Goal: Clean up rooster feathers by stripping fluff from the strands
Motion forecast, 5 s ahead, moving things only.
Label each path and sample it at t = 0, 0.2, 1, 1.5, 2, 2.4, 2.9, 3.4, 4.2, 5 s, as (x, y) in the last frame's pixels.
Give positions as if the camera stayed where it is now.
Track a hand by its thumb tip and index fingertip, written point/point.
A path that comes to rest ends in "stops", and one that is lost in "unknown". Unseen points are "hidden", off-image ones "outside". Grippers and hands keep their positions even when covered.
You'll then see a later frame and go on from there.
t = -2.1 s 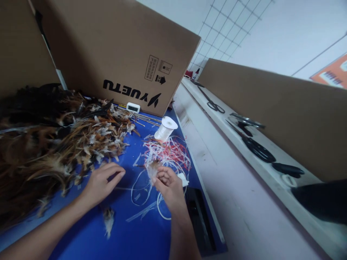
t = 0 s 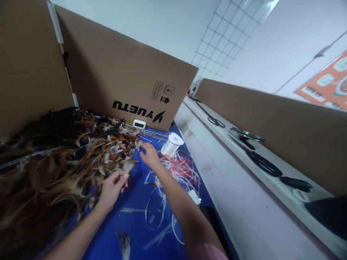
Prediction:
fluffy tan feather bunch: (128, 165) (129, 166) (126, 163) (125, 162) (125, 162) (125, 162) (127, 163) (129, 169) (134, 173) (139, 180)
small clump of brown feathers: (138, 145) (133, 144) (138, 156) (141, 164) stops
small brown feather: hidden hidden hidden hidden hidden hidden (155, 168) (143, 175) (136, 179) (140, 185)
left hand: (128, 175)/(127, 179) (127, 175)/(127, 179) (125, 172)/(125, 175) (126, 172)/(125, 174) (126, 172)/(125, 174) (126, 172)/(125, 175) (127, 173)/(127, 175) (132, 180)/(132, 182) (135, 186)/(134, 188) (139, 191)/(138, 195)
right hand: (142, 153)/(139, 145) (136, 149)/(133, 138) (141, 160)/(138, 154) (143, 186)/(144, 183) (157, 166)/(152, 163) (152, 169)/(153, 170) (155, 161)/(156, 164) (146, 168)/(149, 171) (136, 185)/(137, 184) (142, 187)/(144, 187)

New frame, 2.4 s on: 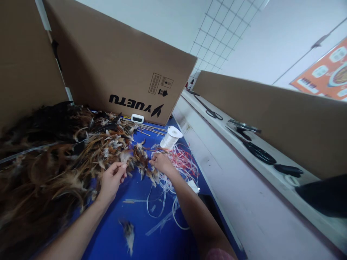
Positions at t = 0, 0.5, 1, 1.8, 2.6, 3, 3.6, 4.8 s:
fluffy tan feather bunch: (125, 156) (126, 157) (129, 162) (135, 166) (139, 173) (140, 175) (140, 174) (132, 167)
small brown feather: hidden (155, 161) (143, 167) (137, 171) (141, 177) (141, 179) (141, 178) hidden
left hand: (126, 165)/(126, 168) (128, 166)/(127, 169) (132, 172)/(132, 174) (136, 178)/(135, 180) (140, 182)/(139, 186) (141, 183)/(139, 187) (142, 185)/(140, 188) (135, 177)/(135, 181)
right hand: (151, 162)/(152, 163) (154, 154)/(156, 156) (146, 161)/(149, 163) (136, 177)/(137, 176) (143, 179)/(144, 178) (143, 181)/(143, 180) (142, 181)/(141, 181) (160, 181)/(156, 179)

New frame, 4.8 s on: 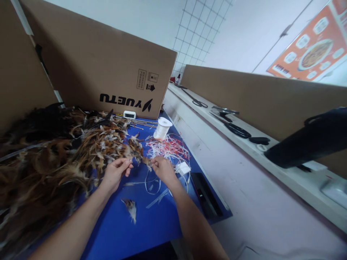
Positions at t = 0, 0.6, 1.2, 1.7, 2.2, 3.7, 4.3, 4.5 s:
fluffy tan feather bunch: (128, 153) (130, 154) (142, 165) (143, 166) stops
small brown feather: (148, 163) (154, 155) (152, 161) (149, 162) stops
left hand: (132, 161)/(132, 165) (136, 164)/(135, 169) (142, 171)/(141, 176) (142, 171)/(141, 177) (142, 173)/(141, 178) stops
right hand: (155, 165)/(151, 164) (155, 161)/(155, 163) (150, 165)/(150, 167) (147, 167)/(148, 170) stops

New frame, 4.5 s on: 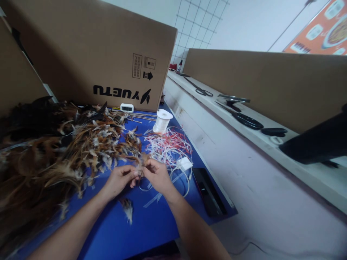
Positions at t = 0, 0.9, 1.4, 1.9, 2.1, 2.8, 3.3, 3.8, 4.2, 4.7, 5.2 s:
fluffy tan feather bunch: (138, 165) (126, 150) (125, 151) (126, 150) (129, 152) (137, 158) (139, 162) stops
small brown feather: hidden (146, 159) (146, 163) (148, 156) (154, 152) (149, 164) (148, 166) (148, 168) stops
left hand: (140, 172)/(139, 178) (127, 161)/(128, 164) (126, 160)/(127, 164) (128, 160)/(128, 164) (129, 161)/(129, 165) (136, 167)/(135, 173) (138, 171)/(137, 177) (138, 172)/(139, 177) (139, 171)/(139, 177) (138, 172)/(137, 179) (139, 172)/(137, 180)
right hand: (141, 168)/(143, 171) (154, 159)/(151, 160) (148, 166)/(149, 166) (154, 158)/(155, 161) (157, 155)/(158, 154) (145, 164)/(146, 163) (143, 168)/(142, 167) (141, 169)/(141, 170) stops

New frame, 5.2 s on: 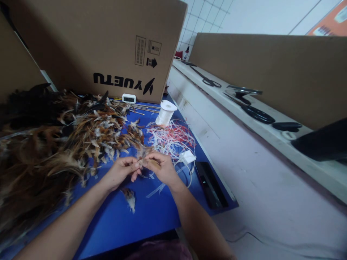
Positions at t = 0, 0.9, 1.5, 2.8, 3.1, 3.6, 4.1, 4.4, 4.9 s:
fluffy tan feather bunch: (142, 155) (142, 156) (142, 155) (130, 144) (127, 140) (130, 143) (135, 148) (132, 145) (128, 143)
dark feather tuft with white fluff: (130, 198) (130, 198) (130, 198) (127, 196) (137, 167) (144, 162) (142, 164) (141, 160) (144, 157)
left hand: (141, 164)/(140, 172) (142, 164)/(140, 172) (142, 164)/(140, 171) (130, 152)/(130, 156) (128, 150)/(127, 154) (132, 154)/(132, 156) (135, 156)/(136, 159) (133, 154)/(132, 158) (131, 153)/(129, 155)
right hand: (143, 162)/(144, 164) (143, 162)/(143, 165) (143, 163)/(142, 165) (134, 194)/(135, 195) (139, 171)/(141, 170) (141, 164)/(144, 158) (140, 163)/(140, 161) (145, 158)/(142, 156) (147, 158)/(147, 154)

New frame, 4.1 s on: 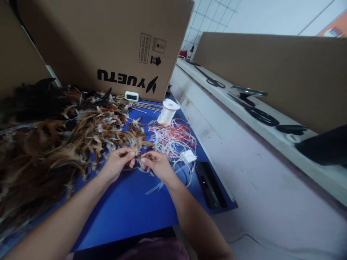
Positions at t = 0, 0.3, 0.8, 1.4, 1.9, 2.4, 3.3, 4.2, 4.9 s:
fluffy tan feather bunch: (136, 144) (133, 142) (129, 139) (127, 138) (132, 140) (140, 149) (141, 154) (141, 152) (142, 151)
dark feather tuft with white fluff: (143, 160) (142, 157) (145, 154) (154, 153) (156, 150) (153, 155) (153, 159) (153, 159) (157, 157)
left hand: (136, 153)/(137, 156) (134, 150)/(133, 154) (132, 149)/(130, 152) (130, 147)/(128, 150) (132, 148)/(130, 151) (141, 156)/(138, 162) (142, 161)/(139, 168) (141, 159)/(139, 163) (139, 160)/(138, 164)
right hand: (141, 160)/(141, 158) (145, 155)/(143, 153) (147, 155)/(147, 152) (150, 154)/(149, 151) (154, 150)/(153, 148) (149, 155)/(145, 152) (147, 159)/(144, 156) (147, 158)/(144, 154) (150, 156)/(149, 151)

